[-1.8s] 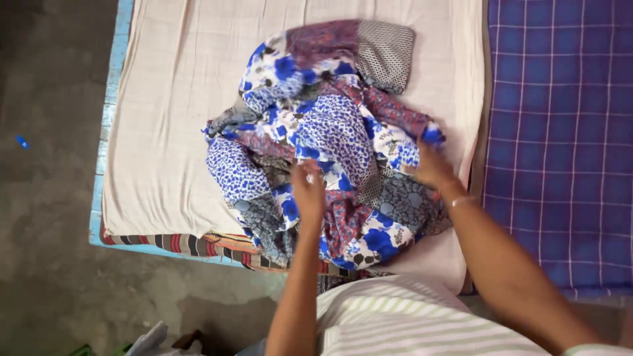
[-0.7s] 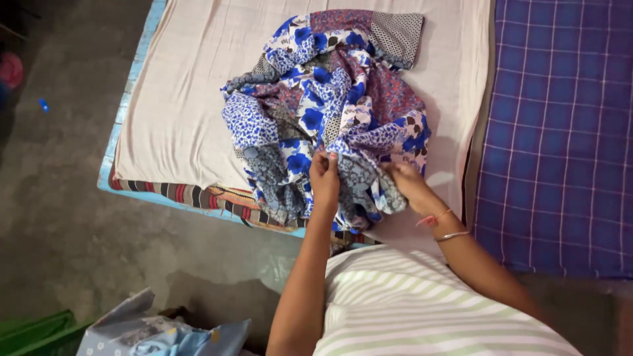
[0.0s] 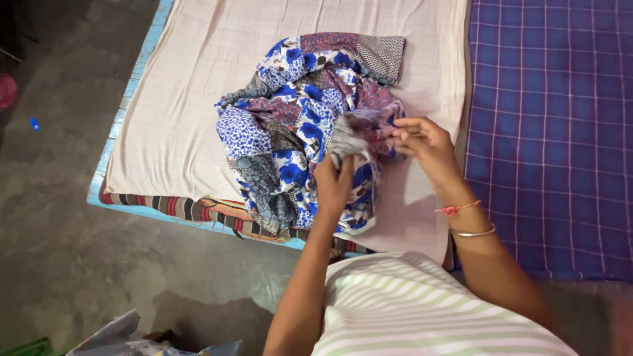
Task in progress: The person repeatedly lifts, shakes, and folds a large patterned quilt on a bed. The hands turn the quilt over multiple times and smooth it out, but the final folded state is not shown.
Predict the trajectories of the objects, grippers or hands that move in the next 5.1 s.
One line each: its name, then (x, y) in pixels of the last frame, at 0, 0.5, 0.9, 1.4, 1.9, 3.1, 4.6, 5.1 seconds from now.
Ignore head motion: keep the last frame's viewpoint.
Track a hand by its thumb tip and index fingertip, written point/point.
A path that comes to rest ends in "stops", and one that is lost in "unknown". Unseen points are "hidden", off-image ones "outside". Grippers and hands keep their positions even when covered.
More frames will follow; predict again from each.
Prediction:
blue floral patchwork cloth: (312, 133) (315, 132) (325, 122) (327, 141) (324, 141) (325, 150) (328, 162) (328, 162)
left hand: (352, 156)/(351, 154) (326, 153)/(328, 149) (290, 149)/(285, 128) (392, 177)/(356, 141) (327, 142)/(335, 144) (328, 162)/(322, 150) (341, 204)/(336, 197) (334, 171)/(328, 167)
right hand: (401, 134)/(397, 124) (404, 129)/(399, 119) (478, 1)/outside (393, 133)/(387, 130) (373, 179)/(382, 139) (374, 159)/(370, 154) (386, 137)/(382, 134) (331, 202)/(324, 190)

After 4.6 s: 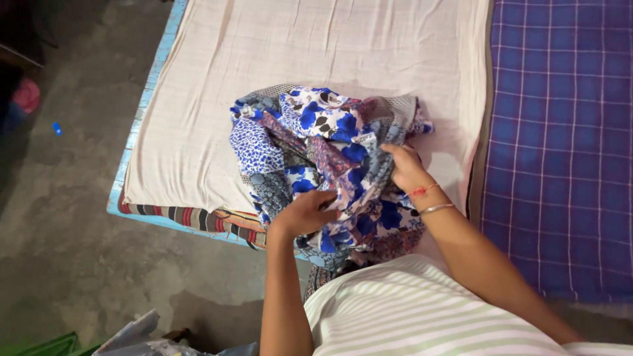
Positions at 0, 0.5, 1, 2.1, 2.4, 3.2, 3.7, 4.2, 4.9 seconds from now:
blue floral patchwork cloth: (326, 168) (326, 169) (323, 170) (326, 159) (307, 147) (299, 145) (289, 134) (305, 136) (292, 126)
left hand: (339, 213)/(335, 205) (333, 178)/(326, 173) (322, 188)/(324, 190) (267, 142)/(266, 139) (232, 120)/(223, 113) (284, 101)/(293, 87) (340, 139)/(328, 80) (315, 135)/(325, 120) (341, 126)/(332, 131)
right hand: (385, 140)/(381, 137) (330, 211)/(322, 198) (391, 140)/(378, 140) (403, 147)/(404, 134) (411, 119)/(407, 105) (371, 167)/(380, 163) (359, 118)/(359, 103) (393, 140)/(399, 135) (359, 109)/(367, 97)

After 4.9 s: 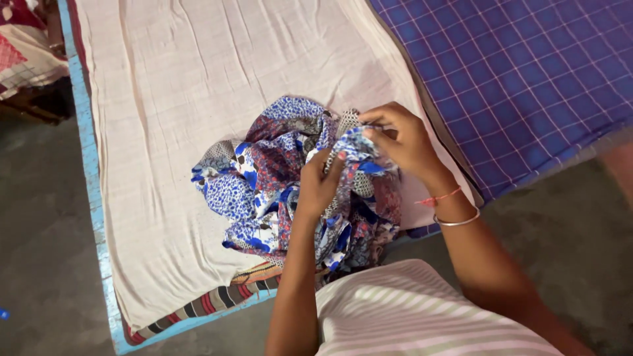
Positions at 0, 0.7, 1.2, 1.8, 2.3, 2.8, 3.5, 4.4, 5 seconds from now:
blue floral patchwork cloth: (302, 183) (314, 191) (329, 178) (335, 180) (326, 174) (338, 175) (345, 177) (355, 184) (358, 185)
left hand: (346, 157)/(337, 166) (314, 178)/(330, 165) (210, 192)/(215, 180) (341, 196)/(330, 174) (159, 153)/(157, 147) (326, 173)/(297, 152) (300, 181)/(298, 166) (275, 246)/(268, 229) (315, 176)/(304, 167)
right hand: (363, 136)/(362, 121) (418, 105)/(412, 117) (518, 109)/(519, 107) (367, 191)/(376, 178) (546, 90)/(540, 99) (389, 149)/(399, 134) (414, 165)/(416, 165) (478, 195)/(481, 185) (375, 161)/(385, 133)

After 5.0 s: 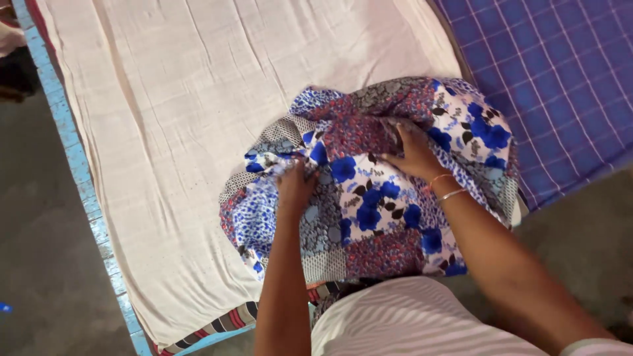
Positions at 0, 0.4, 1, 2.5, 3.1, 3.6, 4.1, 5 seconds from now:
blue floral patchwork cloth: (366, 183) (366, 175) (341, 127) (352, 143) (345, 153) (362, 143) (367, 141) (361, 143)
left hand: (318, 173)/(305, 163) (275, 123)/(263, 131) (282, 142)/(265, 140) (288, 196)/(266, 201) (259, 192)/(273, 176) (218, 173)/(221, 159) (322, 191)/(324, 190) (322, 177)/(322, 170)
right hand: (384, 156)/(396, 123) (387, 94)/(390, 100) (461, 61)/(463, 63) (438, 124)/(455, 114) (343, 181)/(348, 186) (441, 105)/(440, 109) (379, 142)/(399, 122) (366, 156)/(361, 151)

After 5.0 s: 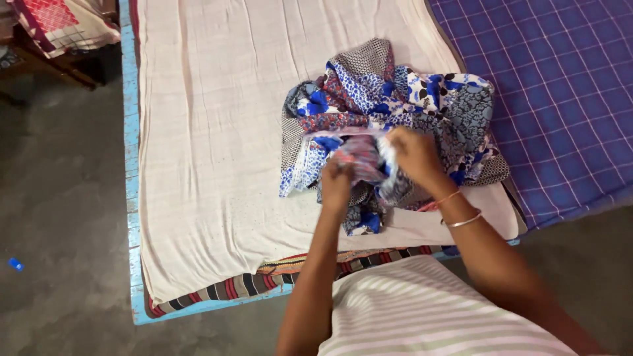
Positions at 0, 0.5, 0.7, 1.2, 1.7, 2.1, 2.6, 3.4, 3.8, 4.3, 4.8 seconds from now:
blue floral patchwork cloth: (391, 133) (374, 136) (384, 145) (380, 138) (375, 143) (381, 138) (390, 138) (388, 134) (386, 135) (399, 142) (397, 134)
left hand: (350, 161)/(352, 156) (184, 177)/(194, 169) (260, 176)/(250, 187) (355, 202)/(351, 191) (354, 201)/(354, 189) (367, 200)/(362, 171) (370, 177)/(374, 161) (306, 155)/(292, 152) (400, 164)/(399, 131) (411, 87)/(423, 59) (354, 132)/(356, 115)
right hand: (394, 144)/(390, 140) (579, 90)/(571, 86) (495, 133)/(502, 126) (390, 215)/(401, 181) (402, 205)/(396, 193) (412, 169)/(412, 170) (442, 159)/(442, 163) (496, 134)/(499, 128) (482, 145)/(481, 141) (477, 136)/(487, 97) (555, 94)/(546, 74)

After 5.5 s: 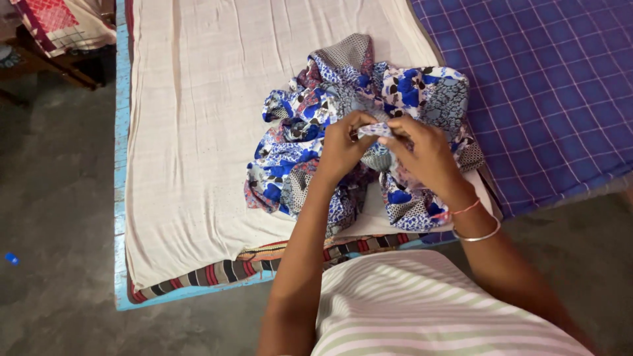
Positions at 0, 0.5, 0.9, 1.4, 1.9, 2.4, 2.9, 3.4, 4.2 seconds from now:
blue floral patchwork cloth: (364, 136) (363, 138) (367, 139) (369, 141) (360, 137) (342, 140) (366, 144) (360, 142) (322, 146)
left hand: (376, 136)/(375, 122) (370, 138)/(370, 125) (320, 142)/(319, 153) (358, 131)/(370, 119) (285, 69)/(294, 65) (186, 86)/(195, 73) (311, 147)/(256, 126) (293, 112)/(299, 116) (143, 139)/(144, 133)
right hand: (381, 145)/(386, 127) (410, 126)/(403, 137) (511, 84)/(489, 83) (400, 141)/(398, 157) (390, 159)/(394, 149) (397, 121)/(402, 110) (351, 113)/(341, 104) (332, 151)/(378, 127) (439, 101)/(428, 93)

